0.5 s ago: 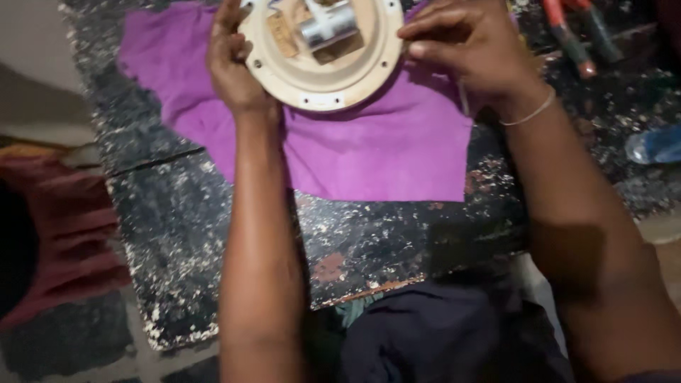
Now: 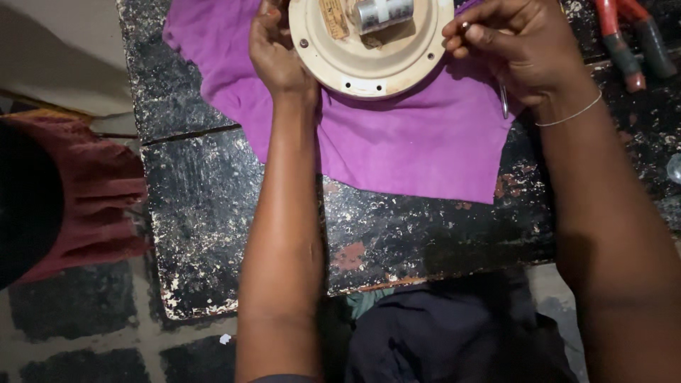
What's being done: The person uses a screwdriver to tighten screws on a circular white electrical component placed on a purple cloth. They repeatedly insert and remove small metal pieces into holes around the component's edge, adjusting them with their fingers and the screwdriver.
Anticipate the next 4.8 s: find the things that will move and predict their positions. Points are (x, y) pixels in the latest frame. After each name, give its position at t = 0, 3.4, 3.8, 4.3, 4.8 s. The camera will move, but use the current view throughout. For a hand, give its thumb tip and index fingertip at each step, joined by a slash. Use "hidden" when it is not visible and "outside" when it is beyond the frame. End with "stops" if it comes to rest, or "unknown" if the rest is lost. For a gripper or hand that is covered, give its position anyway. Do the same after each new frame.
small metal screw: (465, 26) hidden hidden (448, 42) (460, 37)
left hand: (274, 18)/outside (489, 110)/(477, 49) (445, 63)/(447, 18) (437, 57)/(442, 34) (447, 56)/(453, 29)
right hand: (471, 30)/(465, 20) outside (453, 45)/(453, 36) (451, 44)/(457, 32) (456, 41)/(475, 24)

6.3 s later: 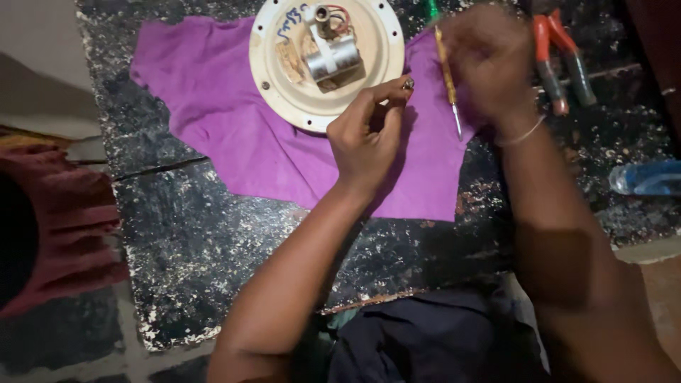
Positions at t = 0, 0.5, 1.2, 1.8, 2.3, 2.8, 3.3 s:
round white fan motor housing: (327, 55) (327, 55) (329, 58) (327, 37) (330, 22) (326, 31) (330, 71)
small metal screw: (409, 85) hidden hidden (392, 86) (391, 82) (382, 93) (381, 92)
left hand: (395, 101)/(399, 88) (435, 138)/(431, 124) (377, 110)/(392, 98) (372, 113)/(385, 103) (376, 109)/(394, 97) (376, 116)/(389, 103) (382, 109)/(395, 101)
right hand: (456, 45)/(454, 39) (415, 58)/(418, 59) (395, 73)/(396, 71) (395, 83)/(392, 76) (400, 77)/(399, 77) (385, 85)/(389, 86) (401, 85)/(391, 86)

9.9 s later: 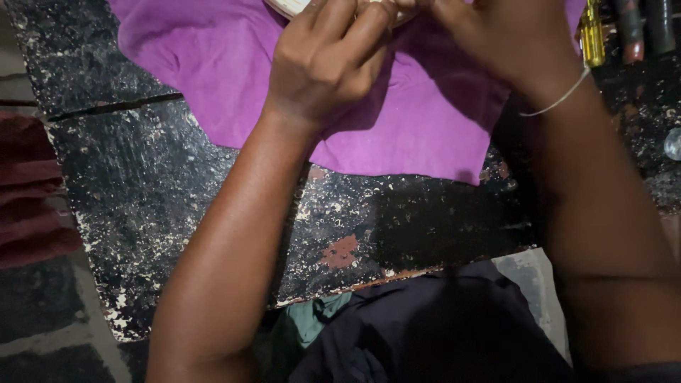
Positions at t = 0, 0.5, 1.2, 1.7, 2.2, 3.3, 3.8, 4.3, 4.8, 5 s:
round white fan motor housing: (314, 4) outside outside outside outside outside outside outside outside outside
small metal screw: hidden hidden hidden hidden outside outside outside outside (408, 9) (405, 12)
left hand: (377, 32)/(383, 7) (370, 42)/(367, 31) (373, 34)/(372, 20) (373, 35)/(378, 13) (375, 30)/(374, 17) (350, 22)/outside (356, 13)/outside (355, 21)/outside (379, 55)/(389, 17) (377, 55)/(387, 18)

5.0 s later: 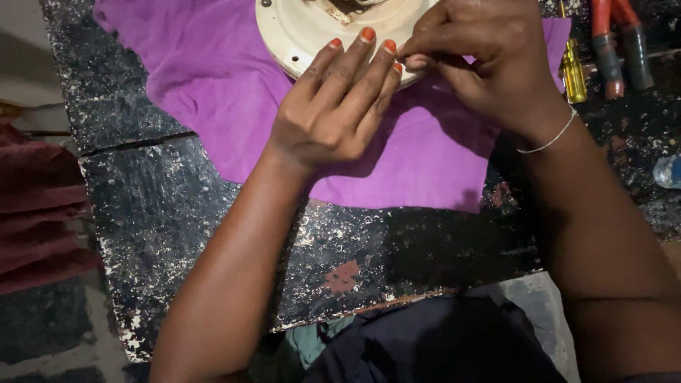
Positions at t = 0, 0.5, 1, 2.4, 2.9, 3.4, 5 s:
round white fan motor housing: (344, 15) (349, 22) (351, 27) (352, 23) (349, 28) (349, 29) (353, 32)
small metal screw: (402, 60) (406, 66) (410, 72) (409, 71) (411, 71) hidden (410, 77)
left hand: (378, 96)/(386, 64) (382, 101)/(386, 72) (380, 98)/(384, 78) stops
right hand: (419, 56)/(411, 50) (416, 67)/(415, 61) (438, 65)/(420, 61) (417, 87)/(414, 64) (418, 82)/(414, 70) (416, 76)/(414, 67) (484, 45)/(514, 30)

